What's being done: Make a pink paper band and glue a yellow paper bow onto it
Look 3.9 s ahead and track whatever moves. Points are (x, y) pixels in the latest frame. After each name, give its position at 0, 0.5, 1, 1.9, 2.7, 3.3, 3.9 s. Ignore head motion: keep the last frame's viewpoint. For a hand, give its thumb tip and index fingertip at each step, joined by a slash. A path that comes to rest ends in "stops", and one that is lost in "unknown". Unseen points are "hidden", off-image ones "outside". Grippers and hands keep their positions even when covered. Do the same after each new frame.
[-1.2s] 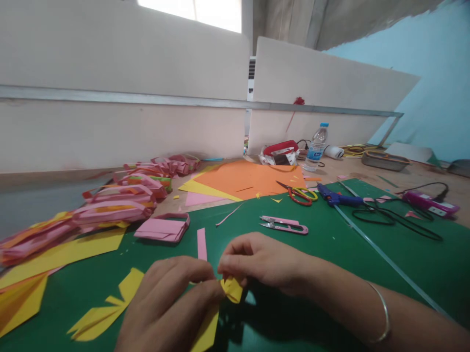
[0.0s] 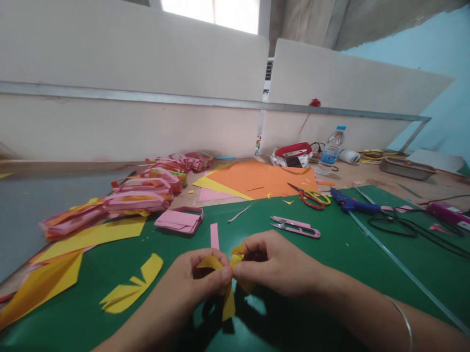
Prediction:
yellow paper bow: (231, 272) (230, 266) (229, 265) (228, 260) (228, 263) stops
left hand: (241, 271)/(230, 279) (234, 250)/(231, 274) (237, 267)/(232, 276) (232, 251)/(229, 271) (235, 267)/(229, 256) (236, 271)/(230, 263) (236, 272)/(229, 269)
right hand: (234, 274)/(238, 281) (241, 277)/(240, 281) (240, 280)/(242, 282) (238, 265)/(236, 268) (236, 274)/(238, 274) (237, 278)/(238, 277) (237, 277)/(233, 277)

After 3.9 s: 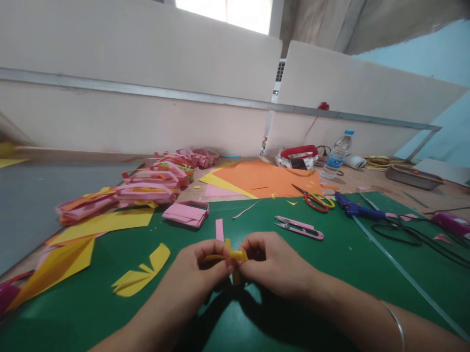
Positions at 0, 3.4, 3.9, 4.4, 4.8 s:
blue hot glue gun: (355, 208) (260, 280) (271, 279) (278, 275) (314, 219)
left hand: (243, 265)/(236, 262) (226, 266)/(230, 262) stops
right hand: (242, 271)/(238, 271) (276, 307)/(284, 316) (280, 300)/(279, 299) (295, 306)/(292, 304) (334, 226)/(318, 211)

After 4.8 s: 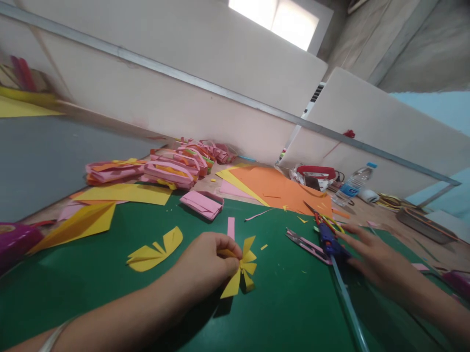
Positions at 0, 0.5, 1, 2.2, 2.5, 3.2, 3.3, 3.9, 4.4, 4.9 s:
yellow paper bow: (242, 265) (241, 262) (242, 263) (236, 256) (235, 253) (236, 253) (236, 254) (237, 253) (247, 266) (247, 266)
blue hot glue gun: (330, 242) (338, 249) stops
pink thread snips: (309, 248) (309, 248) (309, 248) (265, 271) (260, 270) (259, 265) (258, 264) (263, 274) (271, 248) (270, 251)
pink paper strip: (309, 242) (309, 242) (309, 242) (276, 239) stops
left hand: (239, 268)/(243, 261) (233, 265)/(240, 259) (238, 267)/(243, 251) (236, 256)/(237, 243) (238, 252)/(237, 244) (237, 256)/(239, 246) (236, 257)/(238, 247) (237, 254)/(238, 245) (252, 260)/(249, 255) (253, 260)/(250, 255)
right hand: (349, 254)/(333, 235) (251, 271)/(252, 275) (257, 273)/(251, 282) (267, 279)/(264, 241) (268, 275)/(261, 252) (269, 271)/(263, 248) (270, 270)/(262, 247) (259, 284)/(260, 261) (253, 274)/(261, 261) (255, 271)/(258, 263)

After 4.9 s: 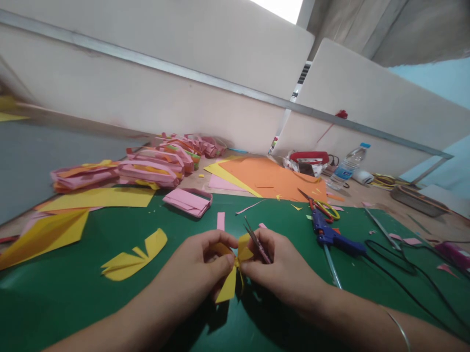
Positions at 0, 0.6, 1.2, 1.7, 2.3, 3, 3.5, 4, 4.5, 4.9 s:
yellow paper bow: (236, 262) (237, 267) (237, 271) (236, 273) (238, 271) (240, 270) (240, 271) (240, 273) (238, 267) (238, 267)
pink thread snips: (258, 244) (255, 250) (251, 256) (250, 258) (251, 253) (251, 250) (253, 253) (249, 257) (253, 259) (253, 254)
left hand: (240, 256)/(239, 251) (237, 265)/(238, 256) (243, 263)/(240, 254) (241, 267)/(245, 258) (243, 266)/(244, 252) (247, 264)/(244, 249) (247, 274)/(247, 250) (244, 279)/(247, 261) (244, 278)/(244, 253) (244, 275)/(244, 249)
right hand: (245, 266)/(248, 257) (244, 280)/(246, 264) (241, 285)/(241, 267) (240, 280)/(239, 262) (243, 279)/(241, 259) (249, 285)/(241, 259) (247, 287)/(240, 261) (239, 289)/(236, 265) (246, 279)/(242, 243) (245, 273)/(239, 248)

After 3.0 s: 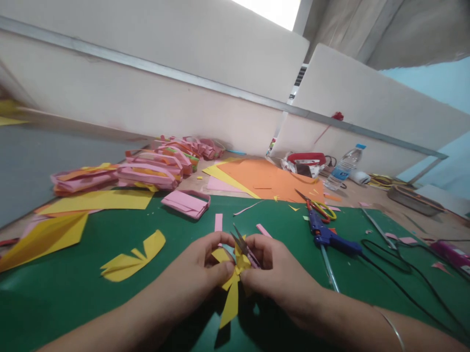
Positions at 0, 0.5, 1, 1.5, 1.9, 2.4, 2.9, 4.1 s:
pink thread snips: (247, 250) (248, 253) (244, 257) (248, 258) (248, 254) (249, 253) (256, 249) (251, 249)
left hand: (243, 264)/(241, 250) (242, 274)/(244, 251) (240, 279)/(243, 261) (239, 278)/(241, 253) (240, 275)/(241, 250) (240, 279)/(244, 250) (246, 280)/(236, 250) (241, 280)/(239, 251)
right hand: (245, 285)/(237, 259) (243, 286)/(236, 261) (235, 289)/(232, 265) (242, 279)/(238, 244) (241, 273)/(236, 249) (244, 278)/(238, 242) (240, 283)/(238, 248) (241, 265)/(236, 253)

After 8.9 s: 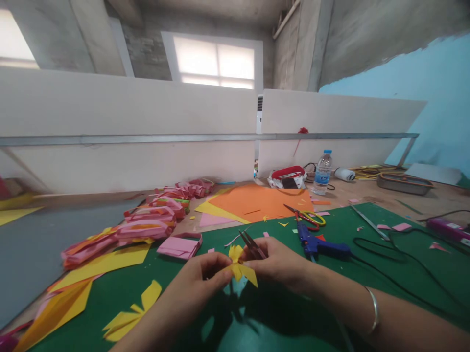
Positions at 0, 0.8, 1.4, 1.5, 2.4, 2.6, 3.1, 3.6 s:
pink thread snips: (253, 246) (253, 247) (251, 252) (250, 252) stops
left hand: (240, 270)/(237, 276) (239, 275)/(229, 251) (242, 266)/(234, 275) (241, 268)/(234, 279) (239, 260)/(236, 269) (239, 262)/(233, 275) (223, 241)/(228, 263) (236, 262)/(227, 276)
right hand: (238, 276)/(241, 267) (241, 275)/(247, 270) (243, 280)/(246, 273) (242, 281)/(248, 275) (238, 283)/(239, 283) (239, 285)/(241, 285) (241, 284)/(244, 282) (243, 288)/(244, 283)

